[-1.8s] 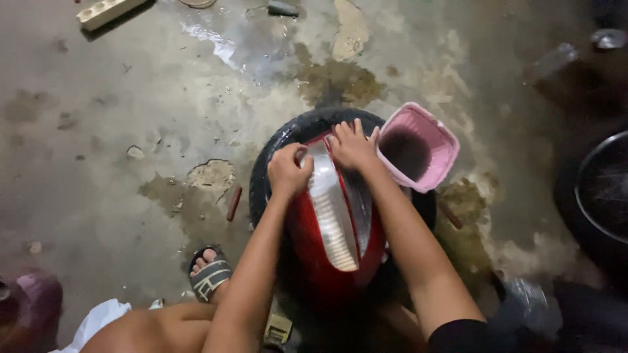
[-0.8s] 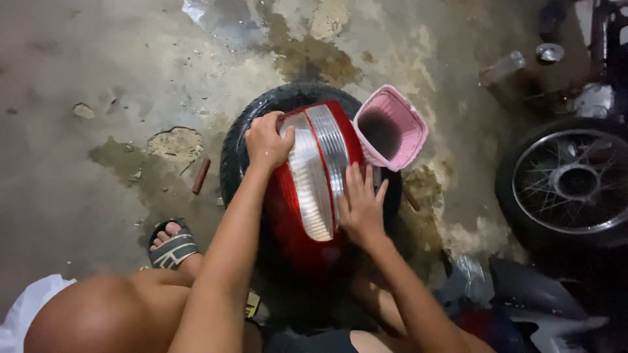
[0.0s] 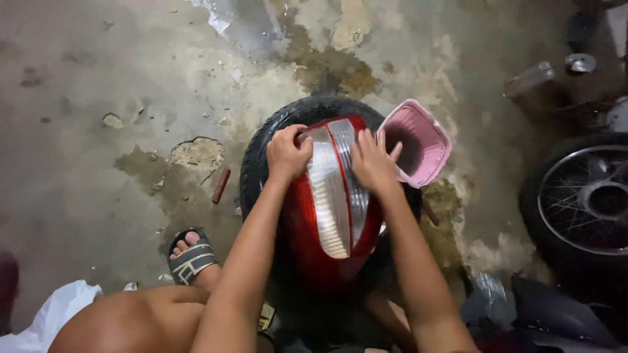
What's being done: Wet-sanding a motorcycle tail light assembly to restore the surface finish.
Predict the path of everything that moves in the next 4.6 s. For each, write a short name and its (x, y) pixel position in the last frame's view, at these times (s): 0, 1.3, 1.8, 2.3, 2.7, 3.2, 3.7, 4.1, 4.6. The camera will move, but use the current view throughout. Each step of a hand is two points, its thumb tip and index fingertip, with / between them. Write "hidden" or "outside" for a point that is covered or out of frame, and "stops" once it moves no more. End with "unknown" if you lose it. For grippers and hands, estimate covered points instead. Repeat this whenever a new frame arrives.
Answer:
small piece of sandpaper: hidden hidden hidden hidden (361, 247) (360, 239) (358, 231) (351, 165) hidden
right hand: (354, 148)/(363, 133) (361, 180)/(371, 156) (337, 251)/(364, 214) (348, 177)/(370, 149) (328, 285)/(358, 243) (323, 163)/(344, 131) (326, 268)/(354, 225) (327, 188)/(344, 154) (322, 148)/(337, 129)

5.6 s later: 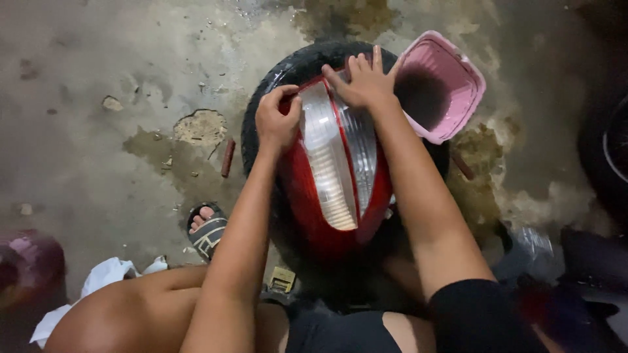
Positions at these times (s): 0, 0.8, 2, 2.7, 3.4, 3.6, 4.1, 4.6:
right hand: (326, 72)/(352, 58) (337, 225)/(376, 190) (341, 194)/(372, 149) (341, 101)/(367, 77) (349, 197)/(375, 152) (354, 224)/(381, 180) (334, 94)/(357, 69) (347, 132)/(371, 97)

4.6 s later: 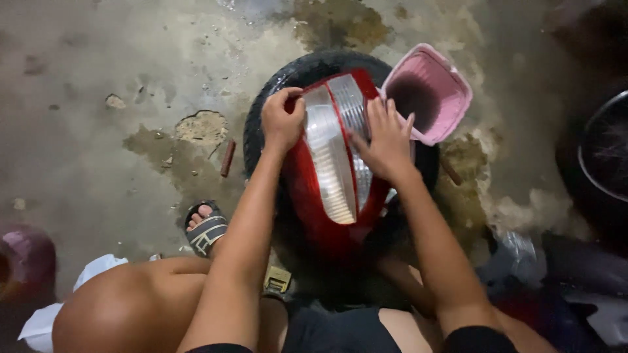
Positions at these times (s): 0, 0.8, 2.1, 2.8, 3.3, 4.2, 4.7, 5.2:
small piece of sandpaper: hidden hidden hidden hidden hidden hidden (324, 76) (365, 188)
left hand: (301, 102)/(302, 94) (299, 100)/(301, 91) (296, 101)/(299, 93) (298, 97)/(300, 90) (293, 93)/(297, 89) (286, 85)/(295, 84) (286, 91)/(292, 86) (292, 94)/(295, 88)
right hand: (349, 133)/(371, 102) (341, 168)/(365, 125) (327, 206)/(345, 160) (324, 175)/(345, 137) (307, 104)/(322, 85) (338, 177)/(348, 140) (311, 89)/(323, 71) (336, 220)/(367, 180)

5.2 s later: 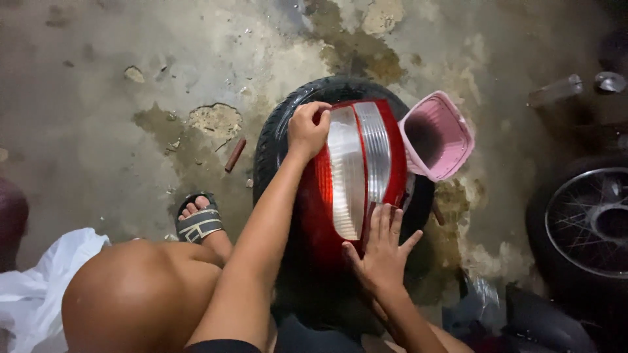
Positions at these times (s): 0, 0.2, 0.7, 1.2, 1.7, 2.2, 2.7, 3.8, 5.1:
red and clear tail light: (353, 179) (350, 183) (350, 177) (337, 182) (329, 175) (333, 175) (340, 168) (348, 178) (336, 169)
left hand: (326, 114)/(329, 109) (330, 114)/(334, 109) (321, 110)/(326, 105) (314, 114)/(318, 106) (328, 142)/(315, 118) (323, 148)/(301, 112) (315, 137)/(295, 111) (287, 131)/(268, 98) (356, 158)/(330, 120)
right hand: (344, 244)/(380, 210) (346, 226)/(381, 194) (349, 134)/(372, 111) (338, 130)/(362, 104) (337, 102)/(358, 87) (335, 116)/(353, 95) (327, 122)/(337, 99) (288, 151)/(300, 112) (293, 188)/(289, 143)

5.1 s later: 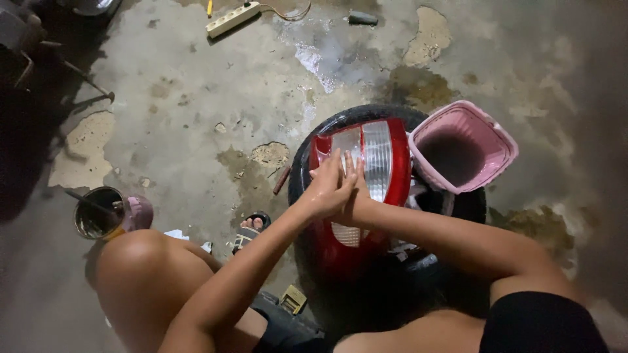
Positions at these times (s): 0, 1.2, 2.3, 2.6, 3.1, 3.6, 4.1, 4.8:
small piece of sandpaper: hidden hidden (332, 157) (334, 160) (331, 162) (329, 170) (313, 134) (314, 137)
left hand: (356, 178)/(336, 150) (337, 170)/(302, 158) (333, 179)/(341, 160) (322, 175)/(341, 165) (338, 178)/(336, 157) (365, 206)/(337, 166) (356, 142)/(329, 130) (358, 149)/(329, 132)
right hand: (318, 210)/(314, 173) (326, 240)/(334, 205) (365, 144)/(374, 133) stops

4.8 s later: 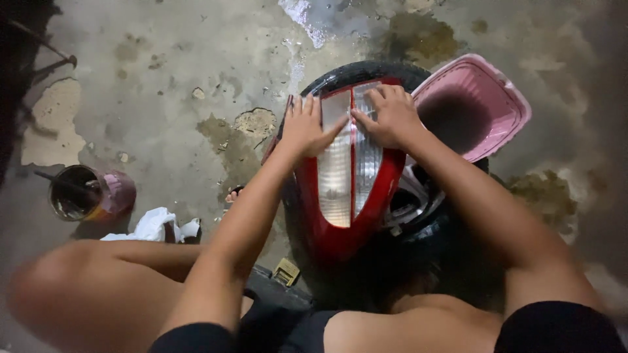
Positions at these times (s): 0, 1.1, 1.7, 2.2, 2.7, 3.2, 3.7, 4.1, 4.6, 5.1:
small piece of sandpaper: (298, 107) hidden hidden (313, 132) hidden hidden hidden hidden hidden hidden
left hand: (347, 120)/(316, 99) (356, 215)/(320, 167) (347, 180)/(319, 139) (339, 144)/(319, 118) (351, 201)/(322, 157) (346, 235)/(308, 190) (343, 217)/(307, 176) (346, 141)/(322, 108) (352, 231)/(319, 179) (345, 185)/(302, 144)

